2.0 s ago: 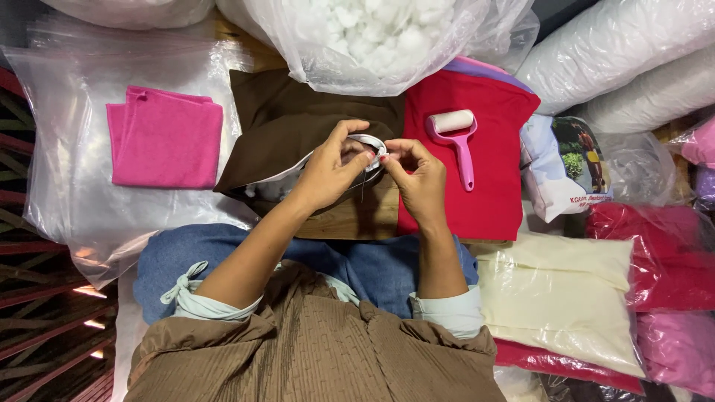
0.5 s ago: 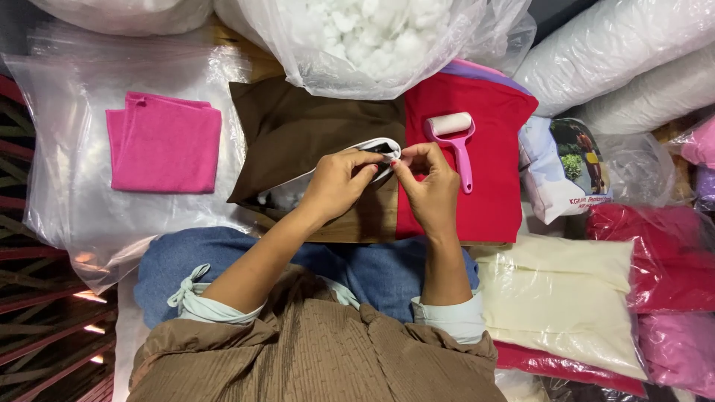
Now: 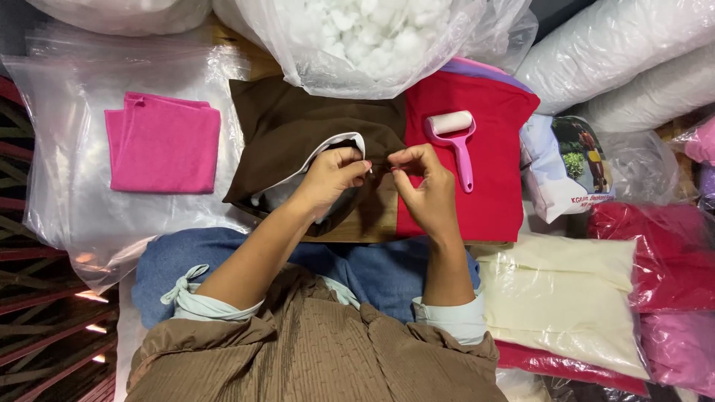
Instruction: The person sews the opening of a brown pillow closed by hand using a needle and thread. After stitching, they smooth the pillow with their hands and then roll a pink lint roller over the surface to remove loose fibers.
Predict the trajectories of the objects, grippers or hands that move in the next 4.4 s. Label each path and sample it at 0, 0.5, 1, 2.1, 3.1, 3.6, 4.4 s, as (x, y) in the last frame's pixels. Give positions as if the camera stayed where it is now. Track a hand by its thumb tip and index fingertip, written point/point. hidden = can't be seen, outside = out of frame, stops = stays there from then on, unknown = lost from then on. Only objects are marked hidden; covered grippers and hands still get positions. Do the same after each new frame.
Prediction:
left hand: (371, 165)/(373, 164) (365, 162)/(370, 166) (362, 150)/(366, 155) (359, 162)/(364, 160) (362, 165)/(363, 167) (337, 150)/(335, 155) (376, 170)/(376, 162)
right hand: (395, 170)/(401, 161) (392, 160)/(387, 156) (382, 157)/(383, 150) (384, 146)/(392, 138) (388, 160)/(390, 156) (429, 148)/(431, 146) (388, 168)/(392, 157)

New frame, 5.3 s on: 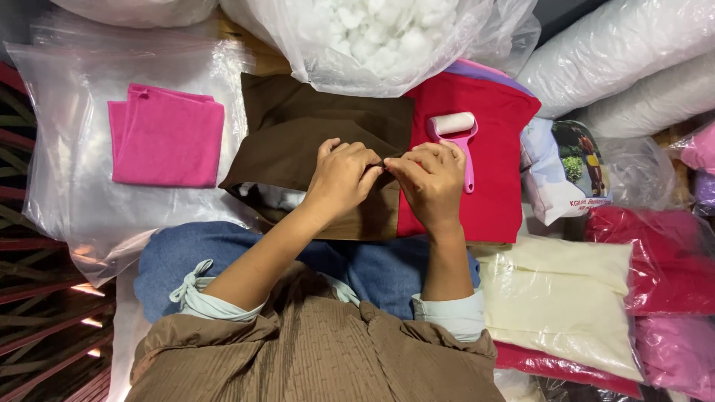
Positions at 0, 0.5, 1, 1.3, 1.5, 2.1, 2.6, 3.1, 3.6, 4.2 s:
brown pillow: (316, 147) (317, 144) (313, 145) (315, 145) (312, 139) (317, 138) (335, 133) (354, 115) (337, 131) (326, 136)
left hand: (375, 170)/(376, 164) (378, 166)/(379, 159) (371, 163)/(372, 157) (372, 169)/(374, 165) (374, 175)/(375, 170) (367, 161)/(365, 145) (331, 177)/(332, 161) (314, 111)/(295, 119) (324, 155)/(320, 155) (360, 149)/(343, 144)
right hand: (389, 161)/(389, 164) (421, 145)/(416, 149) (393, 162)/(400, 143) (380, 150)/(387, 153) (439, 129)/(443, 130) (407, 141)/(406, 138) (446, 118)/(446, 119) (492, 111)/(489, 113) (453, 125)/(453, 128) (426, 142)/(427, 144)

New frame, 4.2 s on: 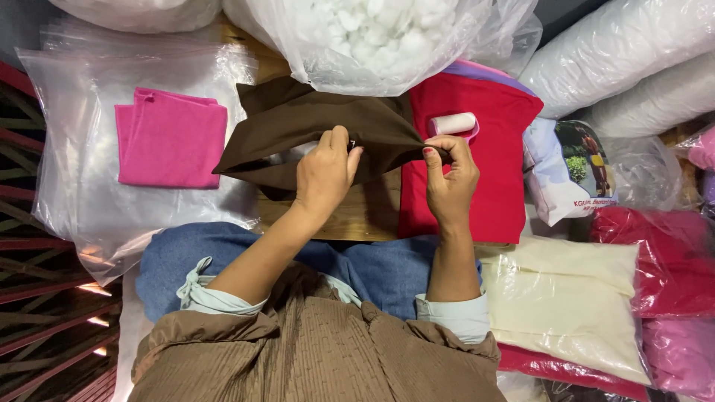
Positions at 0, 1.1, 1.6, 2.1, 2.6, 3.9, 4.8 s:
brown pillow: (326, 138) (343, 129) (336, 132) (325, 147) (322, 164) (334, 174) (331, 182)
left hand: (360, 151)/(343, 146) (304, 148)/(300, 151) (219, 160)/(213, 157) (325, 180)/(315, 154) (326, 193)/(311, 171) (336, 140)/(320, 126) (328, 116)/(311, 102)
right hand: (426, 145)/(426, 146) (474, 128)/(475, 129) (462, 149)/(461, 147) (335, 171)/(343, 145) (341, 189)/(349, 167) (344, 137)/(355, 122) (354, 122)/(370, 114)

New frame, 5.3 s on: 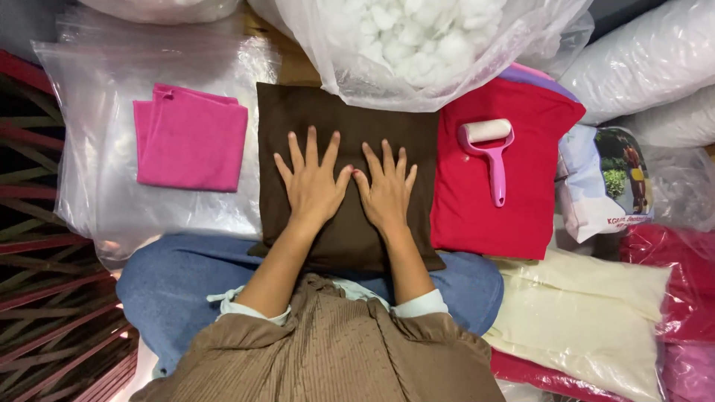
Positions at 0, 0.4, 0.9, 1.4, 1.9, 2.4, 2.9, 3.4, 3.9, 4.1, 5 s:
brown pillow: (346, 179) (350, 170) (355, 181) (385, 196) (373, 182) (358, 175) (362, 163) (360, 182) (361, 169) (362, 162) (431, 216)
left hand: (349, 167)/(336, 135) (346, 196)/(336, 163) (319, 137)/(278, 135) (294, 212)/(280, 186) (287, 149)/(269, 118) (349, 203)/(338, 171) (351, 185)/(340, 155) (357, 142)/(336, 111) (365, 207)/(363, 180) (368, 207)/(359, 180) (348, 163)/(355, 152)
right hand: (355, 172)/(365, 145) (354, 196)/(367, 168) (405, 153)/(431, 156) (486, 207)/(518, 186) (468, 184)/(485, 170) (371, 197)/(391, 170) (372, 181)/(385, 155) (381, 138)/(400, 118) (377, 205)/(385, 172) (373, 210)/(379, 179) (538, 240)/(543, 211)

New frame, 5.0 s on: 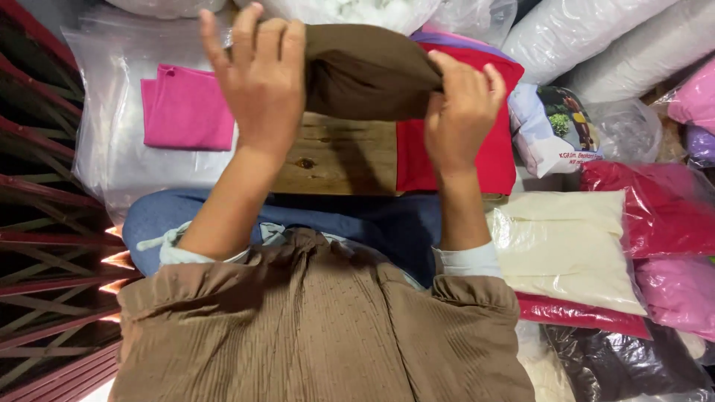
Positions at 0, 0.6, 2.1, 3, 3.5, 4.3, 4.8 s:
brown pillow: (360, 73) (333, 143) (331, 159) (327, 126) (323, 132) (354, 124) (329, 139)
left hand: (296, 33)/(297, 15) (282, 70)/(266, 39) (301, 108)/(297, 98) (317, 137)/(308, 117) (319, 168)/(308, 150) (281, 84)/(291, 67) (304, 225)/(300, 191)
right hand: (442, 92)/(431, 54) (387, 70)/(403, 43) (375, 120)/(376, 112) (338, 137)/(348, 115) (337, 195)/(338, 159) (418, 89)/(407, 68) (376, 202)/(367, 179)

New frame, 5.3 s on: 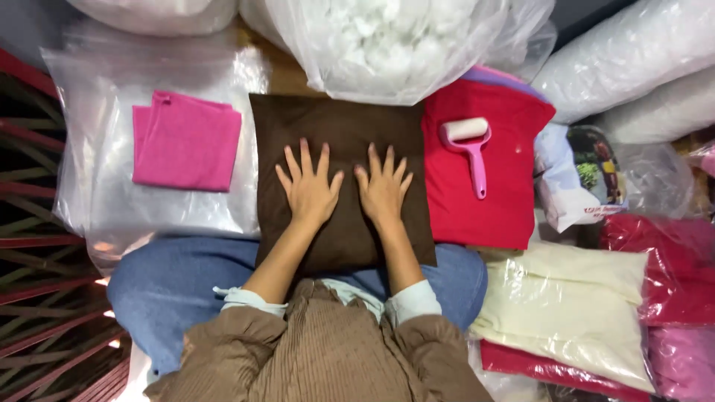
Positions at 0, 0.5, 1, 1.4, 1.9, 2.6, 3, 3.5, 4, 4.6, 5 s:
brown pillow: (343, 182) (342, 193) (344, 190) (342, 173) (344, 170) (340, 163) (331, 162) (330, 165) (336, 174) (339, 169) (337, 174)
pink lint roller: (469, 146) (469, 146) (469, 146) (469, 146) (466, 146) (427, 204) (424, 220) (419, 210) (394, 204) (390, 159) (389, 159)
left hand: (340, 175)/(325, 147) (341, 141)/(322, 111) (340, 189)/(326, 164) (338, 186)/(323, 158) (329, 196)/(315, 171) (316, 186)/(307, 163) (312, 190)/(301, 165) (303, 192)/(287, 168) (322, 195)/(310, 168) (329, 159)/(317, 133) (340, 186)/(330, 151)
right hand: (357, 170)/(371, 147) (353, 138)/(367, 119) (353, 188)/(367, 164) (348, 186)/(360, 160) (460, 165)/(492, 147) (451, 216)/(448, 199) (448, 230)/(442, 214) (447, 225)/(440, 205) (426, 223)/(416, 200) (419, 172)/(411, 153) (413, 170)/(408, 153)

